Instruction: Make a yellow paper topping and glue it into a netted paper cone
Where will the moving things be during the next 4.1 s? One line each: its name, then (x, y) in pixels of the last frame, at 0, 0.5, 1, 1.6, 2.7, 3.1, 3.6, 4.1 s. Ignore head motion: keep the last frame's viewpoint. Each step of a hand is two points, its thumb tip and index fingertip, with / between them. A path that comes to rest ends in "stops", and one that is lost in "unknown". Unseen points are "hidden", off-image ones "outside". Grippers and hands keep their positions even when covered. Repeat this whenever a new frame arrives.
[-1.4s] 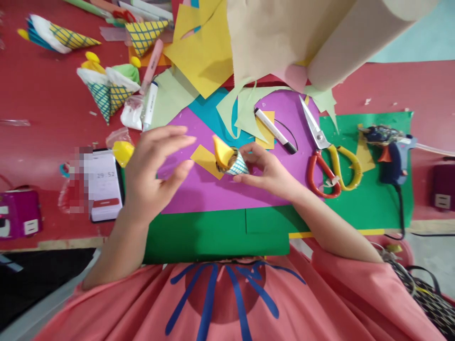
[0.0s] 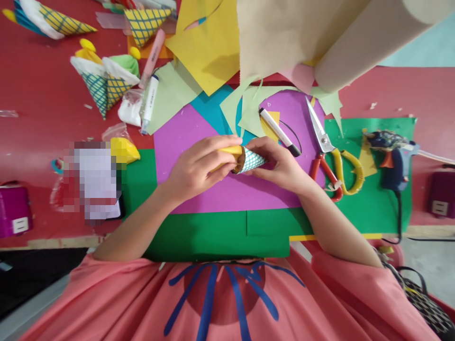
netted paper cone with yellow paper topping: (244, 159) (244, 159) (242, 157) (241, 155) (238, 150) (239, 150) (249, 151) (243, 156)
left hand: (232, 165)/(236, 164) (232, 170)/(236, 168) (231, 167)/(233, 165) (230, 165)/(227, 166) (231, 153)/(228, 156) (235, 158)/(231, 157) (227, 169)/(225, 144) (230, 165)/(230, 139)
right hand: (246, 174)/(243, 151) (250, 167)/(247, 151) (244, 173)/(235, 145) (243, 168)/(239, 144) (250, 159)/(237, 144) (242, 165)/(243, 144) (246, 165)/(253, 145) (245, 169)/(241, 144)

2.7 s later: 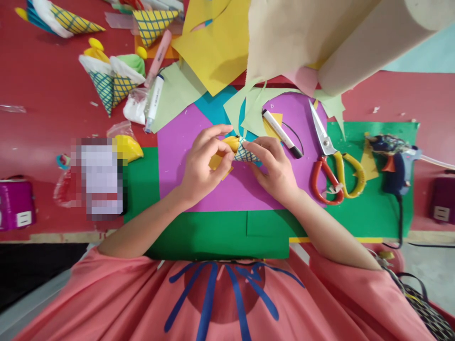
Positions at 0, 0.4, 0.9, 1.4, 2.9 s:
netted paper cone with yellow paper topping: (240, 151) (242, 150) (252, 151) (245, 157) (236, 159)
left hand: (234, 153)/(230, 156) (238, 158)/(234, 157) (230, 168)/(229, 144) (233, 165)/(233, 139) (246, 175)/(242, 146)
right hand: (253, 160)/(240, 145) (244, 166)/(246, 145) (248, 165)/(255, 145) (247, 170)/(244, 144) (230, 186)/(237, 167)

